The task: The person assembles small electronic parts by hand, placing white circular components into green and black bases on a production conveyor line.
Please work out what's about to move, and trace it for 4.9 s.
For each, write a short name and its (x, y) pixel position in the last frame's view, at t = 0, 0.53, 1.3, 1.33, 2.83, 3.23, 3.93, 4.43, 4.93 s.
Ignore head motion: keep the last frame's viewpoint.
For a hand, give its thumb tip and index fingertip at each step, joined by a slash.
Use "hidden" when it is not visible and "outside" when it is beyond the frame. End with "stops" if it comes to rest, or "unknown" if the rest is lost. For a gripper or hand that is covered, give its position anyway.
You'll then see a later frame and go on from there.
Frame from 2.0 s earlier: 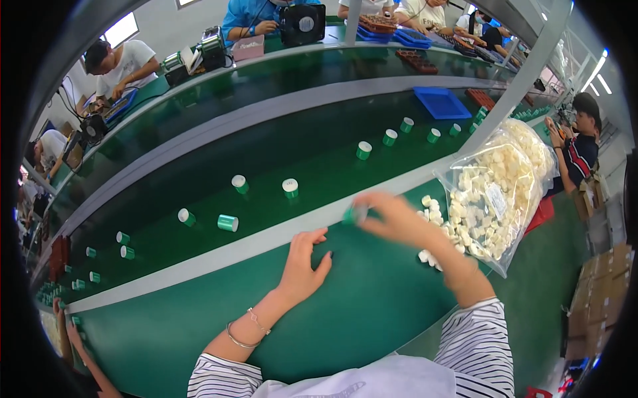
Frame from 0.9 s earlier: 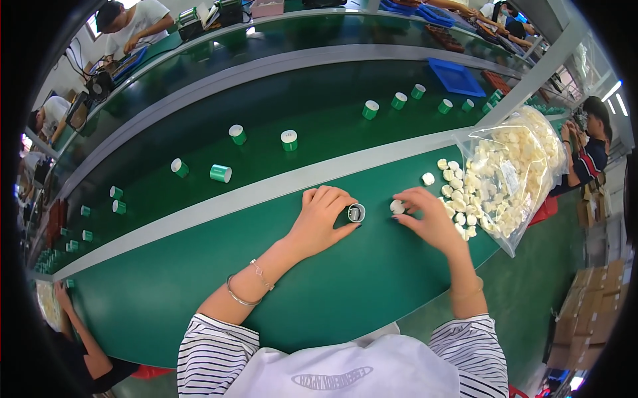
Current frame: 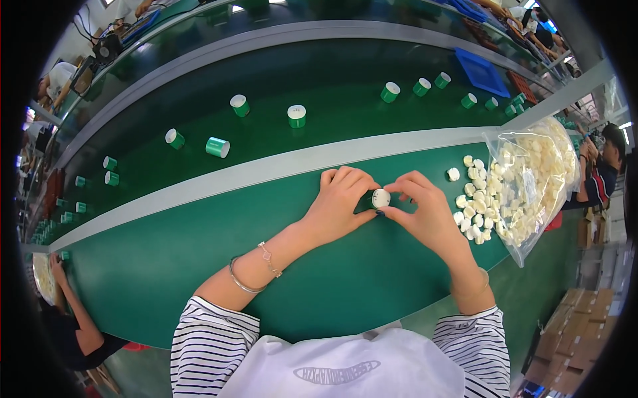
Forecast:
green cylindrical base: (379, 200) (373, 197) (383, 158) (389, 135) (362, 118) stops
white circular component: (381, 198) (375, 195) (390, 133) (391, 131) (351, 113) stops
green cylindrical base: (491, 103) (491, 103) (491, 103) (491, 103) (491, 103) (491, 103) (399, 189) (408, 188) (413, 187)
white circular component: hidden hidden hidden hidden (456, 173) (429, 190) (417, 185) (419, 184) (424, 183)
left hand: (370, 213)/(374, 190) (373, 214)/(376, 191) (371, 206)/(374, 175) (371, 201)/(371, 167) (377, 200)/(385, 170) (387, 208)/(395, 174) (396, 201)/(399, 180) (401, 201)/(404, 180) (403, 199)/(406, 178)
right hand: (387, 211)/(388, 191) (393, 208)/(386, 196) (388, 178)/(389, 171) (389, 157)/(390, 149) (451, 187)/(450, 160) (426, 198)/(436, 182) (411, 196)/(414, 178) (412, 197)/(413, 179) (424, 203)/(414, 190)

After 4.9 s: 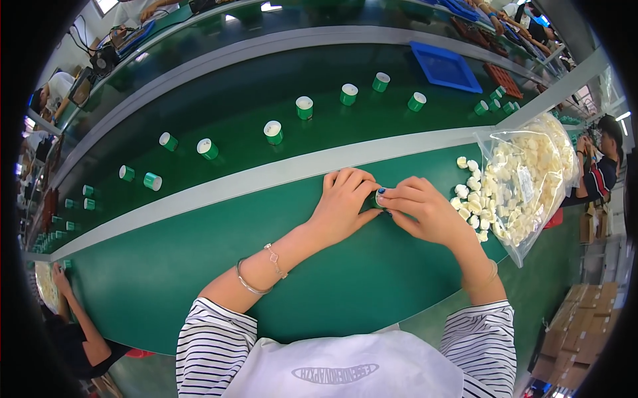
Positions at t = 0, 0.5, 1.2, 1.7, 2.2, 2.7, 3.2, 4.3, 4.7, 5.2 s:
green cylindrical base: (379, 199) (382, 198) (386, 180) (360, 113) stops
white circular component: (382, 196) (384, 195) (372, 146) (361, 108) stops
green cylindrical base: (481, 107) (481, 107) (481, 107) (481, 107) (418, 143) (397, 208) (394, 211) (394, 201) (391, 199) (389, 198)
white circular component: hidden hidden hidden hidden hidden (474, 166) (440, 173) (412, 188) (396, 197) (393, 196)
left hand: (374, 212)/(376, 189) (377, 212)/(378, 190) (376, 201)/(377, 172) (369, 198)/(373, 170) (373, 202)/(372, 169) (379, 224)/(387, 202) (379, 226)/(386, 205) (378, 219)/(384, 196) (377, 216)/(383, 178) (381, 217)/(384, 175)
right hand: (396, 216)/(381, 202) (400, 216)/(388, 204) (401, 184)/(402, 180) (418, 88)/(423, 70) (409, 154)/(422, 134) (461, 167)/(463, 156) (432, 178)/(436, 166) (407, 206)/(405, 177) (394, 212)/(391, 192) (401, 222)/(391, 205)

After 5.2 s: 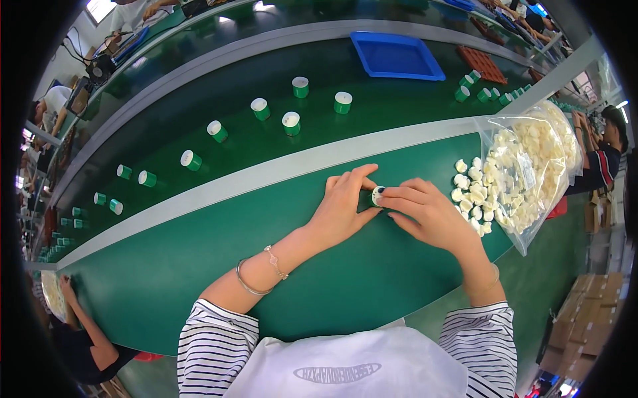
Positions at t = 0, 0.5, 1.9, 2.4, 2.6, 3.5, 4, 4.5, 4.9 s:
green cylindrical base: (377, 197) (382, 198) (348, 118) stops
white circular component: (380, 195) (386, 197) (349, 114) stops
green cylindrical base: (462, 94) (462, 94) (462, 94) (462, 94) (462, 94) (397, 183) (397, 184) (396, 181) (401, 105)
white circular component: hidden hidden (460, 163) (421, 172) (421, 175) (398, 182) (398, 183) (398, 180) (405, 99)
left hand: (374, 212)/(375, 168) (375, 208)/(375, 163) (377, 205)/(382, 167) (378, 205)/(383, 167) (383, 200)/(383, 159) (387, 199)/(388, 156) (388, 200)/(390, 157) (389, 196)/(389, 155) (386, 186)/(379, 145)
right hand: (394, 217)/(382, 201) (390, 205)/(386, 199) (460, 165)/(464, 155) (420, 181)/(419, 163) (430, 186)/(423, 160) (399, 195)/(397, 174) (412, 200)/(403, 180) (412, 198)/(402, 189) (403, 113)/(402, 108)

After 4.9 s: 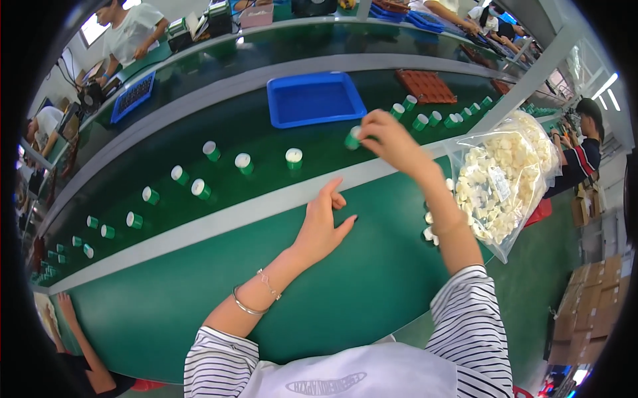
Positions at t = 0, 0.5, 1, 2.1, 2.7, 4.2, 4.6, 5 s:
green cylindrical base: (353, 138) (291, 160) stops
white circular component: (357, 132) (291, 156) stops
green cylindrical base: (420, 122) (410, 122) (365, 210) (364, 214) (365, 211) (324, 148) stops
white circular component: hidden hidden hidden (367, 209) (367, 208) (325, 143) stops
green cylindrical base: (435, 118) (435, 118) (435, 118) (435, 118) (435, 118) hidden (359, 189) (357, 206)
left hand: (351, 221)/(339, 181) (351, 218)/(343, 181) (352, 221)/(348, 184) (359, 227)/(359, 184) (361, 226)/(360, 182) (348, 206)/(340, 169) (339, 198)/(331, 168) (355, 216)/(353, 175)
right hand: (363, 146)/(361, 140) (405, 131)/(408, 117) (418, 203)/(421, 182) (369, 221)/(366, 202) (379, 224)/(371, 212) (364, 124)/(367, 115) (359, 195)/(356, 176) (393, 204)/(394, 182)

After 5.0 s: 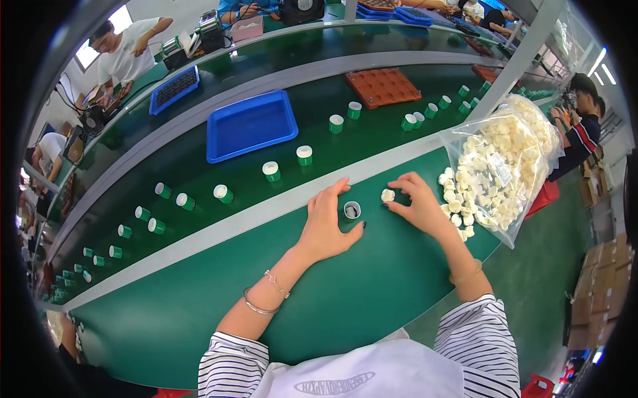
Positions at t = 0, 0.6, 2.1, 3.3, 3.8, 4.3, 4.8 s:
green cylindrical base: (352, 210) (358, 215) (355, 212) (334, 146) (328, 149) stops
white circular component: (388, 196) (371, 203) (355, 211) (333, 141) (328, 145) stops
green cylindrical base: (418, 119) (418, 119) (418, 119) (418, 119) (382, 168) (374, 208) (391, 237)
white circular component: hidden hidden hidden hidden hidden (452, 187) (413, 206)
left hand: (351, 221)/(345, 179) (361, 229)/(357, 188) (363, 225)/(350, 177) (355, 215)/(336, 172) (353, 211)/(336, 173) (365, 219)/(366, 193) (382, 245)/(389, 223)
right hand: (391, 204)/(390, 181) (375, 214)/(366, 193) (369, 223)/(361, 208) (351, 146)/(344, 137) (386, 178)/(377, 147) (450, 195)/(450, 187) (417, 207)/(420, 199)

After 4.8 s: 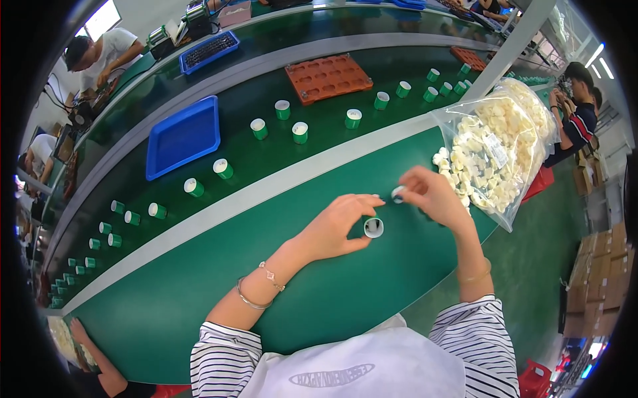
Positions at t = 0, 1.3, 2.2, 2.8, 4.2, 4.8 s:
green cylindrical base: (373, 228) (369, 188) (381, 199) (386, 196) (368, 129) (372, 128)
white circular component: (399, 194) (381, 179) (385, 196) (388, 193) (367, 124) (371, 121)
green cylindrical base: (431, 95) (431, 95) (431, 95) (431, 95) (431, 95) (433, 116)
left hand: (364, 236)/(370, 214) (373, 202)/(367, 179) (377, 213)/(380, 190) (379, 211)/(385, 187) (384, 191)/(384, 165) (372, 142)/(372, 123)
right hand: (403, 195)/(407, 186) (389, 189)/(379, 166) (398, 209)/(389, 191) (405, 207)/(392, 199) (376, 128)/(374, 117) (418, 128)/(417, 112)

